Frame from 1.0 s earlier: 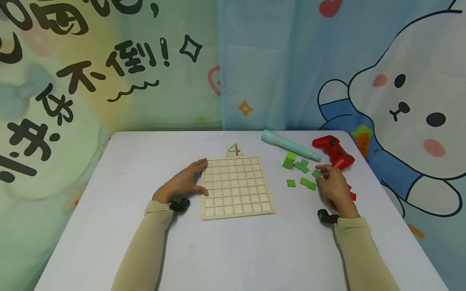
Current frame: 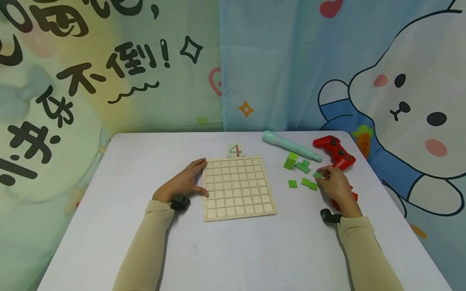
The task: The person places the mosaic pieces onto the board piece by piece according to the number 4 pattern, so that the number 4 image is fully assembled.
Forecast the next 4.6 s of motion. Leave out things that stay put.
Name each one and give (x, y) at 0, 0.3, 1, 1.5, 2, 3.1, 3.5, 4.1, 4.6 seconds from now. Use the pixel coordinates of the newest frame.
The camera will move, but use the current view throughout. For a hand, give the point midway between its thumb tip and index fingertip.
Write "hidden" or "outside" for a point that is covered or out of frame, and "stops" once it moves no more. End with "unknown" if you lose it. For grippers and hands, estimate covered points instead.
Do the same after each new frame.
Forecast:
mint green square tile: (317, 175) (318, 175) (296, 164) (253, 159) (243, 160) stops
right hand: (320, 174) (322, 175) (299, 164) (259, 158) (248, 159) (244, 162) (280, 151) (311, 158) (308, 164)

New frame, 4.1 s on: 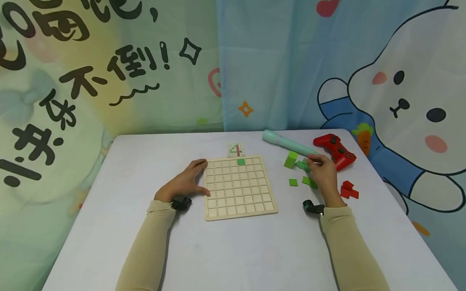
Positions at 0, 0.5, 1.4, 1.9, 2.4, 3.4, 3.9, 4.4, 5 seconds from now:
mint green square tile: (307, 168) (305, 167) (306, 168) (307, 166) (301, 159) (239, 164) (234, 167) stops
right hand: (311, 157) (308, 163) (311, 168) (311, 165) (300, 156) (243, 163) (238, 166) stops

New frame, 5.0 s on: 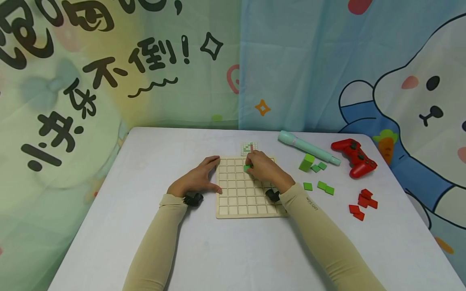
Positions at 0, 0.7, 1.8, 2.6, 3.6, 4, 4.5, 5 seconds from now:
lime green square tile: (308, 187) (308, 187) (308, 187) (309, 185) (283, 171) (260, 169) (242, 172) (240, 175)
right hand: (251, 168) (259, 162) (313, 179) (312, 185) (287, 171) (264, 170) (245, 173) (244, 175)

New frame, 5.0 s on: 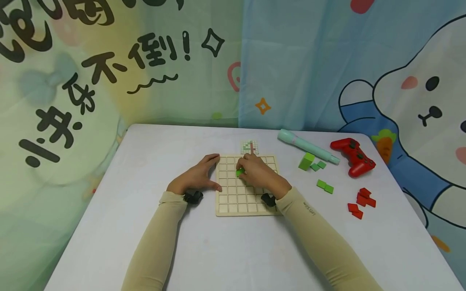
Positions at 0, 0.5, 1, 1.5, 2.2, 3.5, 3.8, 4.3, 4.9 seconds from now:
lime green square tile: (329, 189) (329, 189) (329, 189) (329, 189) (329, 189) (334, 188) (324, 184) (274, 171) (240, 174)
right hand: (244, 173) (244, 174) (252, 168) (322, 164) (331, 181) (337, 188) (325, 184) (281, 172) (246, 175)

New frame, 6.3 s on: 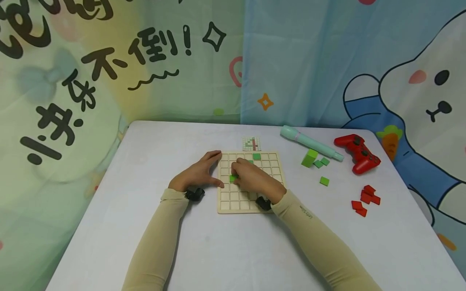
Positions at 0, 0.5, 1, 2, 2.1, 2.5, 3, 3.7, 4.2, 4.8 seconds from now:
mint green square tile: (318, 164) (318, 164) (318, 164) (318, 164) (318, 164) (318, 164) (319, 163) (318, 164) (318, 163) (286, 175)
right hand: (239, 179) (239, 179) (265, 166) (329, 155) (326, 156) (322, 161) (323, 162) (323, 165) (323, 163) (293, 175)

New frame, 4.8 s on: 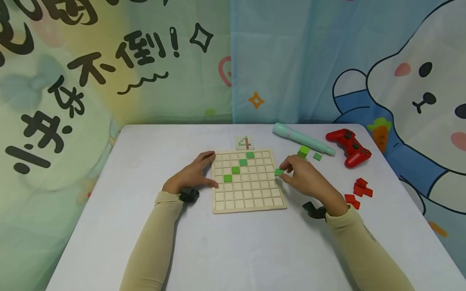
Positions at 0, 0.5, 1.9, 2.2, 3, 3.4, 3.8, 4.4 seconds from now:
mint green square tile: (279, 172) (241, 183) (228, 186) stops
right hand: (285, 172) (246, 182) (236, 183) (261, 168) (319, 168) (318, 172) (319, 176) (320, 176)

